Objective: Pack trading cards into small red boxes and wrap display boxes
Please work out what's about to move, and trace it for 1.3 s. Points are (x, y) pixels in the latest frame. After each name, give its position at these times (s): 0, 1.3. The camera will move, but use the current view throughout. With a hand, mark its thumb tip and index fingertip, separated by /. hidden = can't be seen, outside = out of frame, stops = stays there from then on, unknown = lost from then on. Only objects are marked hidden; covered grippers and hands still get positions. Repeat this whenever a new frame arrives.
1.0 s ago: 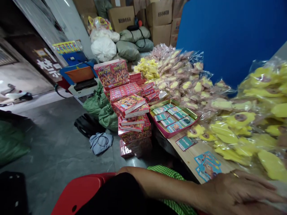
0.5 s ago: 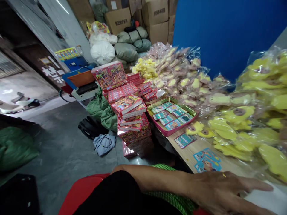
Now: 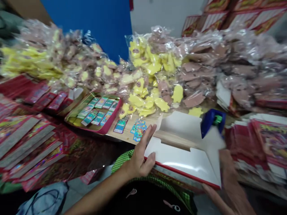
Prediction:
large red display box with white interior: (185, 153) (181, 170)
left hand: (153, 154)/(151, 129) (160, 139)/(163, 136)

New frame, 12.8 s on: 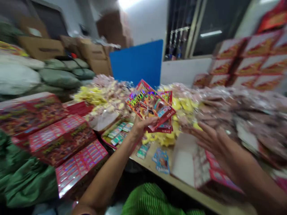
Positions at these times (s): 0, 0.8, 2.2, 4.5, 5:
bunch of small red boxes: (152, 107) (186, 138) (193, 149) hidden hidden
left hand: (157, 118)/(155, 111) (193, 165)/(191, 150) (185, 166)/(179, 148) unknown
right hand: (206, 123)/(186, 118) (215, 138)/(202, 133) (201, 140)/(189, 126) unknown

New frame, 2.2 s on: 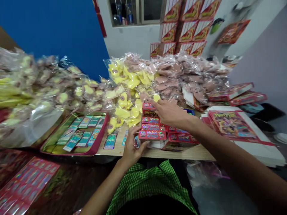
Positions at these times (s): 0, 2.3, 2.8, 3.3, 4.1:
large red display box with white interior: (168, 130) hidden hidden (82, 124) (82, 124)
small red printed box: hidden hidden hidden (215, 128) (159, 145)

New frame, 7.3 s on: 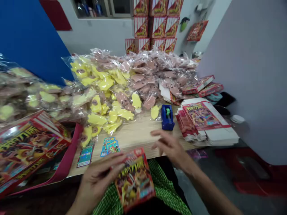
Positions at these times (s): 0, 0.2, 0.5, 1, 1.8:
small red printed box: (134, 179) (134, 132) (141, 134) (145, 133) (146, 131)
left hand: (121, 161)/(126, 154) (125, 138)/(128, 132) (135, 138)/(139, 134) (141, 141)/(143, 137) (141, 138)/(144, 134)
right hand: (157, 141)/(154, 136) (169, 125)/(169, 121) (169, 120)/(171, 120) (170, 130)/(172, 135) (143, 134)/(150, 117)

